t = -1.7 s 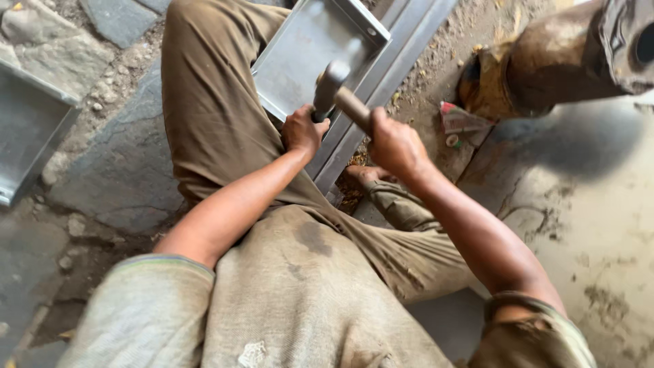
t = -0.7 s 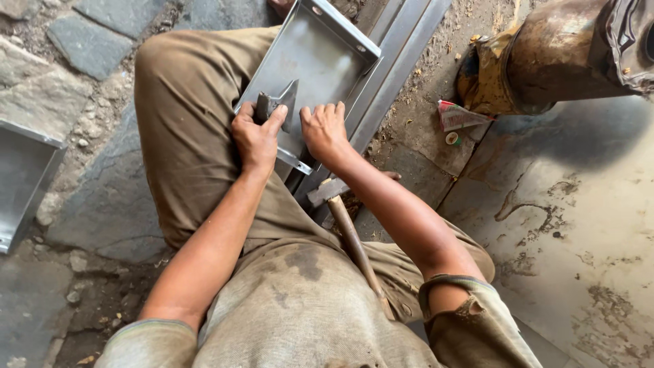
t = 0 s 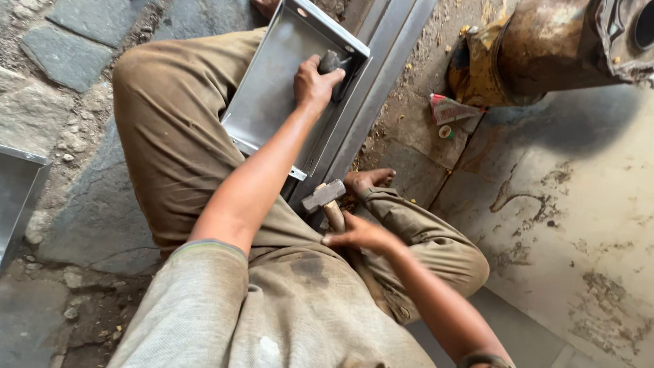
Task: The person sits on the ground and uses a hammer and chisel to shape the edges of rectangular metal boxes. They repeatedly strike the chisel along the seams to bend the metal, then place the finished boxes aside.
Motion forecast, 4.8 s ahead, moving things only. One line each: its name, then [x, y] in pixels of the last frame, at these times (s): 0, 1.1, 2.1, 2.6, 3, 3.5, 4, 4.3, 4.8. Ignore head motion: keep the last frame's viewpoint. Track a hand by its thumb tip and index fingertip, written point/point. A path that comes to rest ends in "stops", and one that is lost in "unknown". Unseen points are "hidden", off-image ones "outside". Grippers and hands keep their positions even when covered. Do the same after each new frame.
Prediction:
wooden-handled hammer: [341, 227] [387, 193] [354, 249] [354, 249] [354, 249] [354, 249] [354, 249] [356, 242] [495, 175]
wide-bladed steel chisel: [330, 67] [324, 67] [282, 59] [258, 54] [238, 62] [219, 93] [308, 110] stops
rectangular sheet-metal box: [293, 87] [293, 87] [373, 89] [328, 71] [301, 68] [306, 77] stops
small dark metal bar: [343, 78] [343, 78] [385, 125] [301, 104] [267, 100] [295, 114] [331, 131] [324, 141] [324, 141]
left hand: [344, 69]/[331, 69] [338, 58]/[330, 58] [364, 138]/[351, 138] [273, 60]/[269, 35] [250, 53]/[240, 48] [214, 80]/[208, 75] [304, 103]/[295, 92] [305, 119]/[296, 109] [309, 119]/[289, 106]
right hand: [330, 230]/[348, 193] [373, 204]/[377, 189] [457, 123]/[483, 108] [349, 103]/[356, 102] [322, 103]/[338, 98] [263, 97]/[262, 86] [348, 128]/[340, 115] [334, 230]/[341, 208] [492, 96]/[515, 53]

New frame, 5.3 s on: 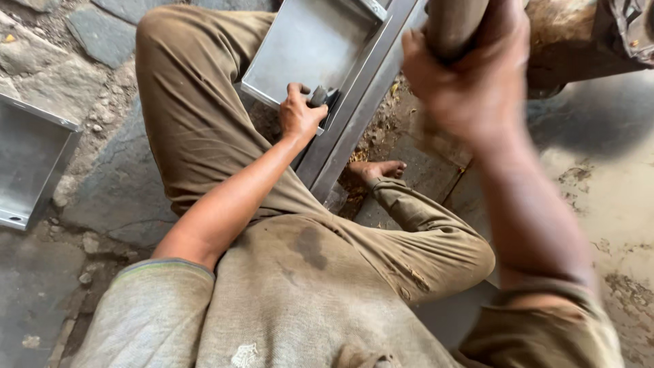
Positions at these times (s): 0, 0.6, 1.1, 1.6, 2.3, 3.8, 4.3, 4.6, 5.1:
wooden-handled hammer: [455, 36] [378, 188] [362, 197] [361, 193] outside [338, 213] [345, 226] stops
wide-bladed steel chisel: [320, 97] [305, 80] [327, 67] [346, 55] [350, 37] [327, 63] [342, 49] [296, 26] outside
rectangular sheet-metal box: [315, 53] [315, 53] [315, 53] [315, 53] [315, 53] [315, 53] [315, 53] [307, 41] [289, 11]
small dark metal bar: [332, 105] [332, 105] [332, 105] [346, 57] [362, 41] [362, 41] [387, 107] [385, 55] [389, 42]
left hand: [324, 106]/[304, 91] [311, 75]/[304, 61] [303, 97]/[296, 84] [366, 45]/[360, 38] [358, 37]/[351, 32] [338, 62]/[332, 46] [357, 53]/[361, 27] unknown
right hand: [401, 55]/[414, 26] [364, 193]/[368, 175] [347, 203]/[348, 194] [346, 207]/[348, 198] outside [324, 216]/[343, 192] [374, 108]/[370, 109] [366, 81]/[385, 79] [318, 143]/[331, 143]

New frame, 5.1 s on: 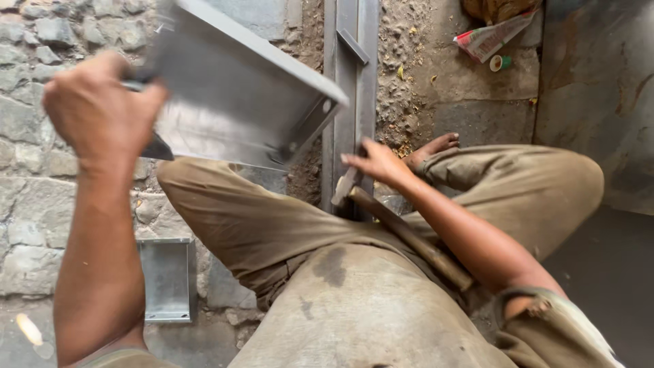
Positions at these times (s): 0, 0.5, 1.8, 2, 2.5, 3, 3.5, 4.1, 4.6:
wooden-handled hammer: [401, 227] [401, 227] [385, 154] [302, 99] [357, 68] [397, 153] [402, 214] [402, 214] [404, 208]
wide-bladed steel chisel: [146, 118] [215, 152] [329, 139] [328, 139] [328, 111] [326, 108] [270, 128] [259, 133] [322, 114]
rectangular sheet-metal box: [240, 90] [265, 122] [256, 134] stops
small dark metal bar: [353, 47] [353, 47] [353, 47] [353, 47] [353, 47] [353, 47] [346, 39] [327, 134] [327, 108]
left hand: [148, 79]/[133, 80] [218, 128]/[206, 129] [328, 145]/[312, 137] [329, 144]/[306, 139] [328, 116]/[301, 107] [330, 111]/[310, 103] [267, 130]/[253, 129] [257, 136]/[246, 134] [330, 115]/[319, 115]
right hand: [344, 160]/[359, 153] [331, 128]/[337, 126] [403, 160]/[406, 150] [361, 77]/[359, 55] [383, 62]/[380, 44] [397, 162]/[396, 126] [348, 53]/[352, 32] [340, 139]/[343, 142] [394, 209]/[397, 190]

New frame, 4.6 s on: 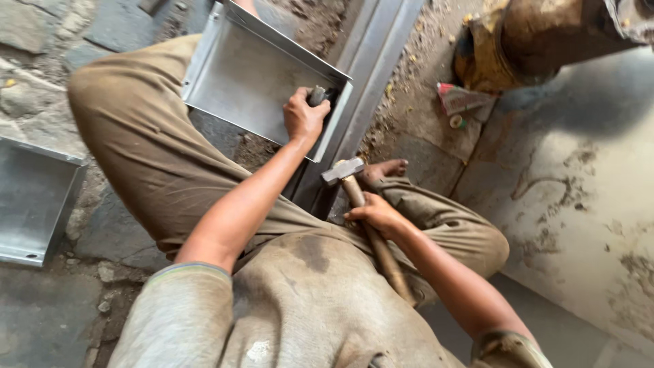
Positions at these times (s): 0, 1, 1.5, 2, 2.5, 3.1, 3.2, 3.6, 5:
wooden-handled hammer: [366, 217] [387, 60] [427, 152] [418, 156] [344, 116] [365, 223] stops
wide-bladed steel chisel: [319, 96] [320, 95] [340, 110] [309, 113] [308, 126] [260, 160] [260, 158] [259, 157] [200, 91]
rectangular sheet-metal box: [267, 80] [267, 80] [267, 80] [267, 80] [267, 80] [269, 85] [268, 84] [268, 85] [289, 60]
small dark metal bar: [333, 97] [333, 97] [333, 97] [333, 97] [333, 97] [333, 97] [309, 143] [306, 150] [379, 56]
left hand: [327, 101]/[315, 94] [330, 97]/[319, 100] [346, 130]/[334, 116] [309, 123]/[294, 109] [311, 132]/[286, 114] [259, 133]/[242, 136] [260, 128]/[247, 134] [261, 133]/[252, 135] [222, 91]/[199, 49]
right hand: [349, 213]/[353, 196] [375, 60]/[382, 69] [405, 156]/[414, 117] [393, 159]/[407, 132] [365, 127]/[365, 118] [331, 143]/[339, 119] [314, 118]/[310, 104] [308, 131]/[306, 129] [412, 48]/[425, 30]

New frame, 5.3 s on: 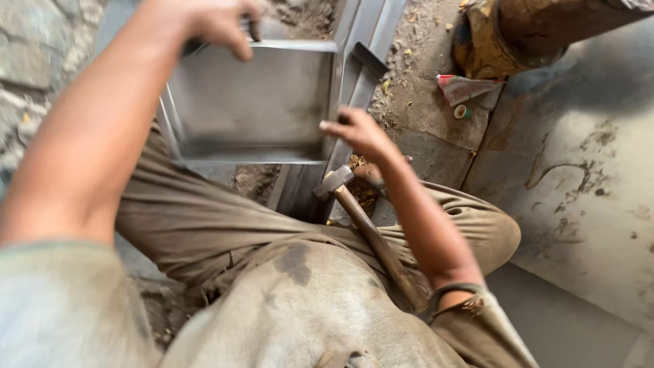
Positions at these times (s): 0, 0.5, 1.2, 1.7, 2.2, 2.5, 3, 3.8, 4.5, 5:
wooden-handled hammer: [368, 230] [368, 230] [368, 230] [368, 230] [365, 228] [385, 172] [343, 132] [378, 69] [438, 67] [371, 190]
wide-bladed steel chisel: [220, 31] [266, 76] [311, 121] [314, 128] [316, 129] [311, 126] [313, 123] [312, 92] [308, 117] [305, 122]
rectangular sheet-metal box: [250, 102] [259, 110] [252, 112] [248, 116] [238, 105] stops
left hand: [242, 63]/[254, 37] [271, 76]/[277, 67] [288, 108]/[295, 116] [295, 130]/[302, 134] [304, 131]/[306, 123] [298, 126]/[295, 104] [303, 127]/[276, 108] [323, 99]/[295, 80] [307, 124]/[284, 105] [304, 128]/[285, 108]
right hand: [325, 125]/[326, 118] [315, 132]/[321, 122] [325, 126]/[325, 121] [327, 126]/[329, 125] [349, 211]/[359, 187] [399, 157]/[401, 134] [378, 136]/[377, 113] [413, 92]/[416, 72] [414, 60]/[429, 72] [364, 194]/[370, 169]

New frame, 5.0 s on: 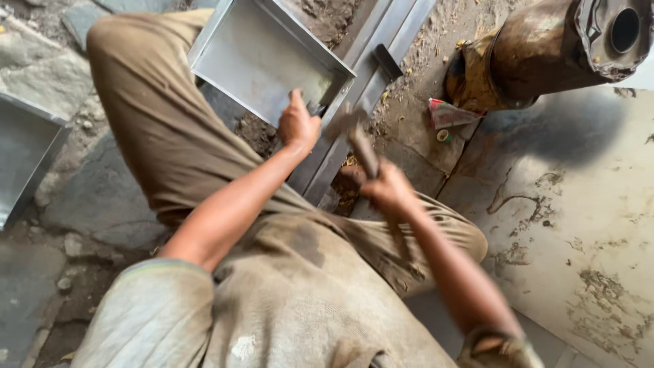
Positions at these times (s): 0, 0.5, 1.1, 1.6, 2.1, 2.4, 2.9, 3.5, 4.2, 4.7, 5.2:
wooden-handled hammer: [376, 179] [360, 210] [360, 210] [373, 199] [411, 15] [415, 85] [391, 201] [405, 138] [377, 91] [357, 123] [354, 204]
wide-bladed steel chisel: [315, 109] [281, 82] [275, 78] [315, 87] [325, 87] [322, 88] [317, 145] [308, 114] [305, 115] [296, 127] [301, 192]
small dark metal bar: [387, 62] [385, 54] [329, 94] [321, 125] stops
left hand: [312, 115]/[298, 91] [277, 84]/[264, 67] [272, 76]/[262, 65] [322, 92]/[313, 91] [332, 92]/[320, 93] [329, 93]/[319, 92] [326, 140]/[318, 136] [301, 118]/[282, 95] [306, 124]/[278, 106] [300, 127]/[276, 105] [296, 193]/[307, 177]
right hand: [360, 187]/[368, 166] [375, 72]/[387, 59] [325, 109]/[323, 108] [355, 195]/[363, 181] [373, 31]/[375, 12] [420, 121]/[425, 99] [373, 205]/[376, 184] [384, 148]/[391, 121] [378, 113]/[385, 94] [357, 150]/[362, 129] [338, 198]/[344, 189]

